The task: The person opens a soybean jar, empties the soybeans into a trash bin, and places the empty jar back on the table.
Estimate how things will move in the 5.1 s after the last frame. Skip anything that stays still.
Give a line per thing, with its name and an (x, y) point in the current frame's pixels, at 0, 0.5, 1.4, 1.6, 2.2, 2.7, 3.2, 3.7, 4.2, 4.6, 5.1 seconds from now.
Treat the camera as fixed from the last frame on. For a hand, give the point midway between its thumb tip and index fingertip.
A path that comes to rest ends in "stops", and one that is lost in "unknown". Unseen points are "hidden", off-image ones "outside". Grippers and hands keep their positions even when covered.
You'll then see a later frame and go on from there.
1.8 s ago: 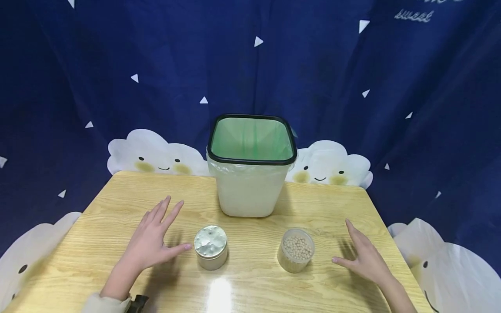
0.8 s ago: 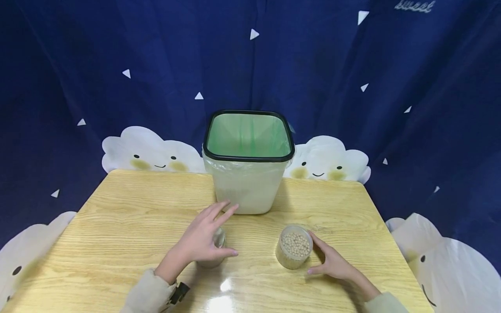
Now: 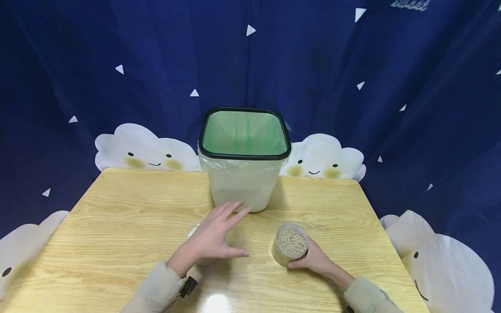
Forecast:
clear plastic soybean jar: (290, 246) (293, 243) (295, 239) (296, 240) (291, 243) (290, 243) (287, 235) (290, 238) stops
round translucent plastic lid: (292, 240) (294, 236) (291, 234) (291, 235) (284, 239) (282, 240) (279, 230) (283, 235) stops
left hand: (252, 229) (261, 222) (293, 234) (294, 237) (289, 241) (287, 242) (287, 233) (286, 239) stops

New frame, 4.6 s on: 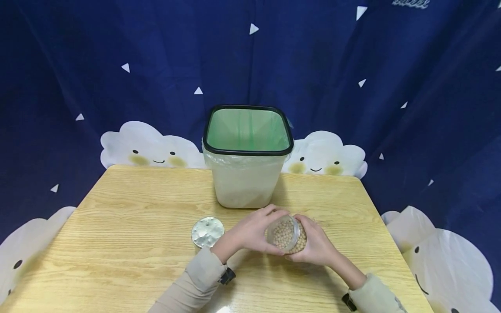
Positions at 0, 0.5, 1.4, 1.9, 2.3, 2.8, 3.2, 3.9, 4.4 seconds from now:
clear plastic soybean jar: (290, 236) (291, 236) (301, 229) (317, 225) (316, 224) stops
round translucent plastic lid: (283, 231) (284, 231) (271, 223) (265, 229) (266, 240) (264, 244) stops
left hand: (289, 232) (289, 235) (279, 221) (271, 227) (270, 238) (269, 242) (270, 233) (266, 215) (254, 201)
right hand: (291, 236) (291, 236) (302, 232) (318, 227) stops

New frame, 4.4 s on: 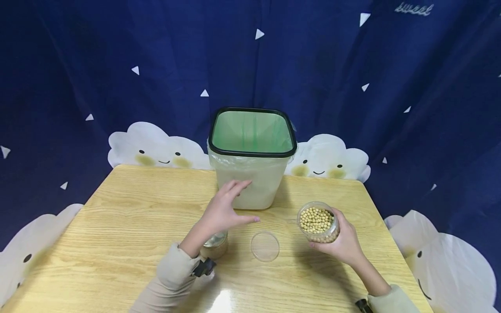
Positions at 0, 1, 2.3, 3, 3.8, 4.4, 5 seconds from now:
clear plastic soybean jar: (318, 222) (319, 220) (329, 174) (334, 135) (313, 116) (298, 110) (296, 106)
left hand: (257, 201) (234, 146) (224, 140) unknown

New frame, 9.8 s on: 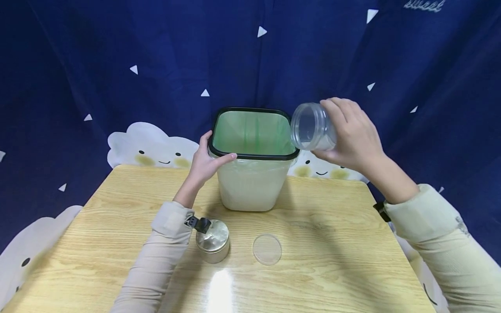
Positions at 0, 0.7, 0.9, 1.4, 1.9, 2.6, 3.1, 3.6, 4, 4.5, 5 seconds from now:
clear plastic soybean jar: (314, 127) (323, 157) (324, 165) (323, 183) (321, 198) (320, 218) (312, 231) (311, 238) stops
right hand: (319, 127) (328, 156) (329, 165) (326, 183) (324, 199) (324, 220) (315, 231) (314, 237) (318, 236) (319, 223) (304, 220)

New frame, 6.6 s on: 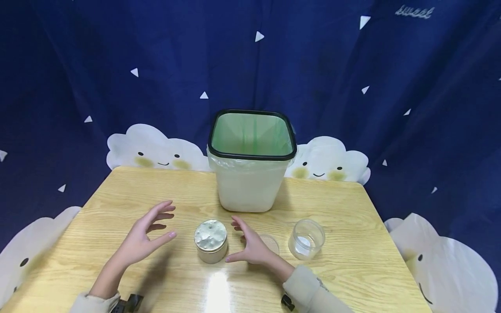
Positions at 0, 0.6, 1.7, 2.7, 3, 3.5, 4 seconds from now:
left hand: (177, 216) (174, 217) (196, 220) (216, 238) stops
right hand: (232, 235) (220, 241) stops

